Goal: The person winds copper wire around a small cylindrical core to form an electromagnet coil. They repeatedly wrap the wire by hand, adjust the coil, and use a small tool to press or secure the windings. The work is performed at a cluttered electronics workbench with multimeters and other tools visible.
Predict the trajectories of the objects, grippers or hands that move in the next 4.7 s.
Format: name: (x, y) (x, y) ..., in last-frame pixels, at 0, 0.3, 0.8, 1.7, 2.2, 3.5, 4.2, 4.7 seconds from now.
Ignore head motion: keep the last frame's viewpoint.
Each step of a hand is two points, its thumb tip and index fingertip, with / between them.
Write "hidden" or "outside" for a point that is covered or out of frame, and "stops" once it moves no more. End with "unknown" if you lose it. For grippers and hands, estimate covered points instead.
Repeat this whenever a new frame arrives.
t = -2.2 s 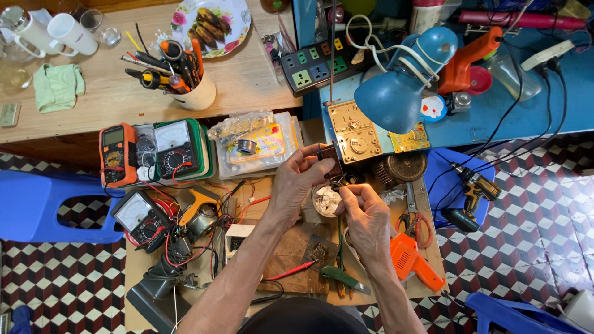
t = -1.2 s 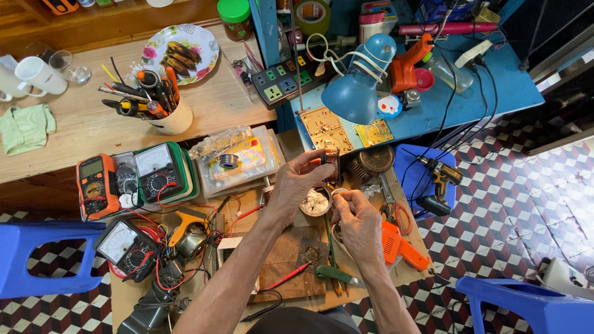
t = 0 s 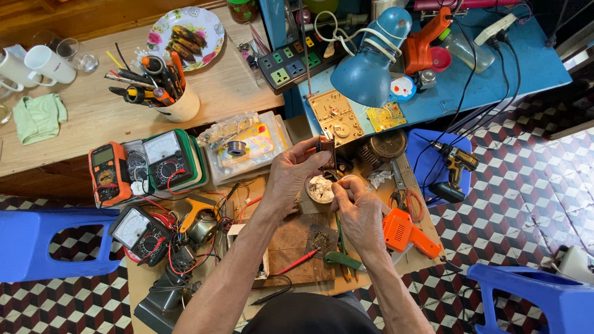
small black bobbin wound with copper wire: (327, 153) (320, 153) (319, 155) (316, 178) (314, 174) (312, 161) (317, 168) (314, 190)
left hand: (324, 155)/(323, 139) (319, 156)/(316, 140) (317, 158)/(315, 142) (316, 177)/(315, 165) (312, 173)/(312, 164) (311, 163)/(310, 147) (317, 175)/(310, 156) (313, 197)/(309, 178)
right hand: (336, 187)/(332, 190) (330, 187)/(328, 191) (328, 188)/(326, 192) (326, 202)/(324, 206) (325, 204)/(324, 207) (325, 193)/(323, 197) (328, 193)/(326, 196) (331, 176)/(331, 172)

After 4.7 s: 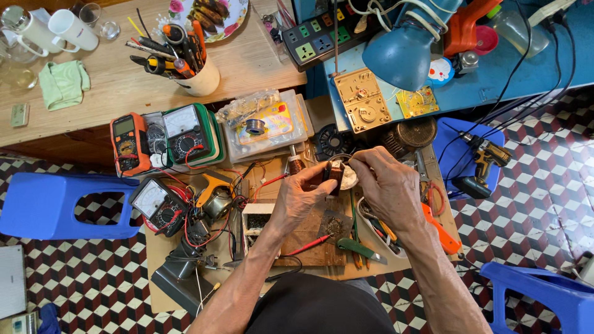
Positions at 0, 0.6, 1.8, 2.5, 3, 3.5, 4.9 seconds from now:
small black bobbin wound with copper wire: (335, 176) (335, 179) (357, 199) (347, 152) (347, 156) (346, 160) (350, 133)
left hand: (334, 184)/(330, 164) (334, 189)/(332, 166) (350, 200)/(353, 166) (343, 161)/(343, 142) (344, 165)/(345, 144) (343, 170)/(345, 147) (349, 130)/(344, 122)
right hand: (355, 163)/(356, 160) (351, 162)/(352, 159) (378, 186)/(378, 183) (358, 140)/(354, 144) (357, 144)/(351, 148) (357, 145)/(351, 150) (370, 153)/(364, 154)

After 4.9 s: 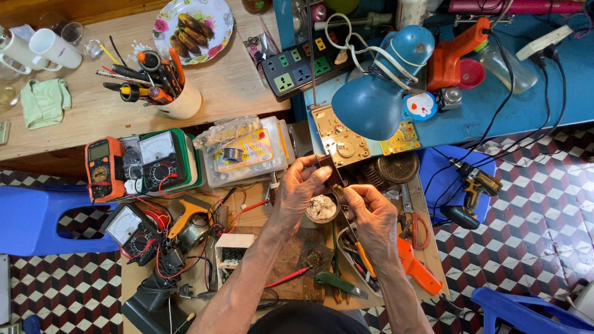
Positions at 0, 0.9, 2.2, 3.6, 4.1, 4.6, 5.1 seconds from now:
small black bobbin wound with copper wire: (328, 171) (325, 199) (328, 213) (325, 216) (316, 199) (323, 190) (326, 193)
left hand: (325, 170)/(323, 158) (327, 210)/(322, 191) (328, 225)/(327, 203) (322, 232)/(324, 210) (308, 202)/(312, 184) (313, 187)/(315, 183) (313, 188)/(317, 186)
right hand: (348, 193)/(343, 193) (342, 181)/(343, 181) (339, 188)/(339, 188) (340, 192)/(339, 195) (335, 200)/(331, 204) (345, 201)/(341, 203) (347, 202)/(343, 204)

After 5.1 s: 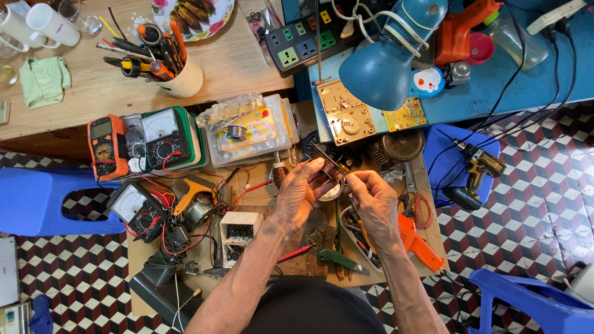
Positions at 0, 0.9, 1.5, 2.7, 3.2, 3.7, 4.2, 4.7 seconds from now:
small black bobbin wound with copper wire: (330, 169) (330, 169) (327, 166) (323, 182) (317, 190) (317, 194) stops
left hand: (317, 163)/(321, 162) (325, 165)/(322, 159) (329, 167)/(321, 154) (325, 185)/(320, 170) (317, 194)/(314, 180) (318, 198)/(314, 184) stops
right hand: (351, 178)/(347, 180) (352, 179)/(348, 181) (352, 181)/(350, 185) (338, 175)/(340, 172) (330, 178)/(332, 173) stops

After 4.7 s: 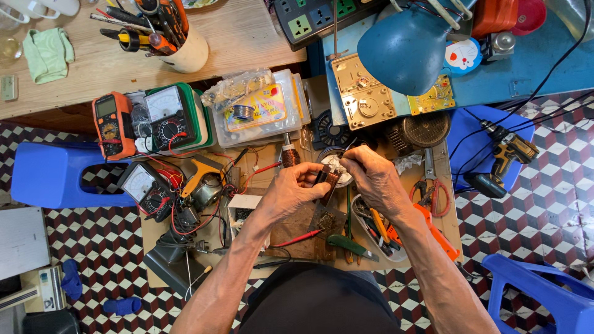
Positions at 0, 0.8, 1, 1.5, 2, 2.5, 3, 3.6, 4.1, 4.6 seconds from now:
small black bobbin wound with copper wire: (327, 184) (329, 181) (328, 183) (326, 183) (325, 170) (317, 146) (321, 148) (314, 122) (317, 124) (338, 140)
left hand: (327, 188)/(326, 171) (323, 196)/(326, 173) (322, 196)/(327, 175) (319, 194)/(328, 174) (322, 180)/(324, 157) (311, 142)/(315, 139) (317, 143)/(320, 145) (313, 124)/(304, 116) (316, 125)/(308, 113) (338, 137)/(331, 130)
right hand: (344, 164)/(345, 160) (339, 167)/(340, 163) (338, 172)/(338, 168) (339, 168)/(339, 166) (339, 163)/(338, 163) (343, 156)/(341, 161) (349, 154)/(346, 160) (355, 154)/(351, 159) (356, 155)/(357, 157) (367, 162)/(373, 159)

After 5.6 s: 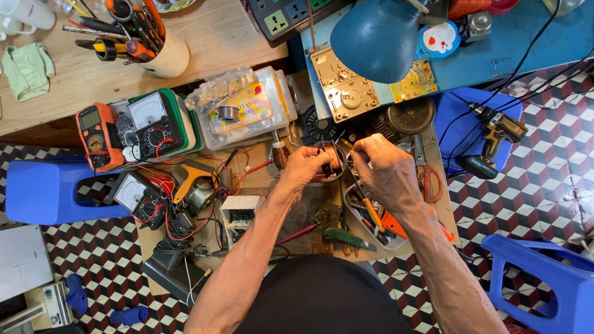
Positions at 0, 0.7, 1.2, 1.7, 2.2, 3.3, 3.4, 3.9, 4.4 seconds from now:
small black bobbin wound with copper wire: (329, 161) (330, 170) (330, 172) (325, 178) (323, 181) (321, 186) (321, 186) (308, 164) (303, 157)
left hand: (332, 154)/(324, 154) (332, 175)/(324, 163) (332, 177)/(326, 165) (327, 186)/(325, 170) (321, 193)/(322, 172) (313, 197)/(322, 178) (312, 197)/(322, 178) (308, 174)/(305, 155) (298, 157)/(297, 147)
right hand: (353, 154)/(357, 151) (343, 153)/(348, 149) (342, 153)/(348, 149) (339, 154)/(343, 151) (333, 162)/(337, 157) (331, 166)/(335, 162) (331, 167)/(335, 162) (327, 169)/(326, 168) (332, 170)/(332, 168)

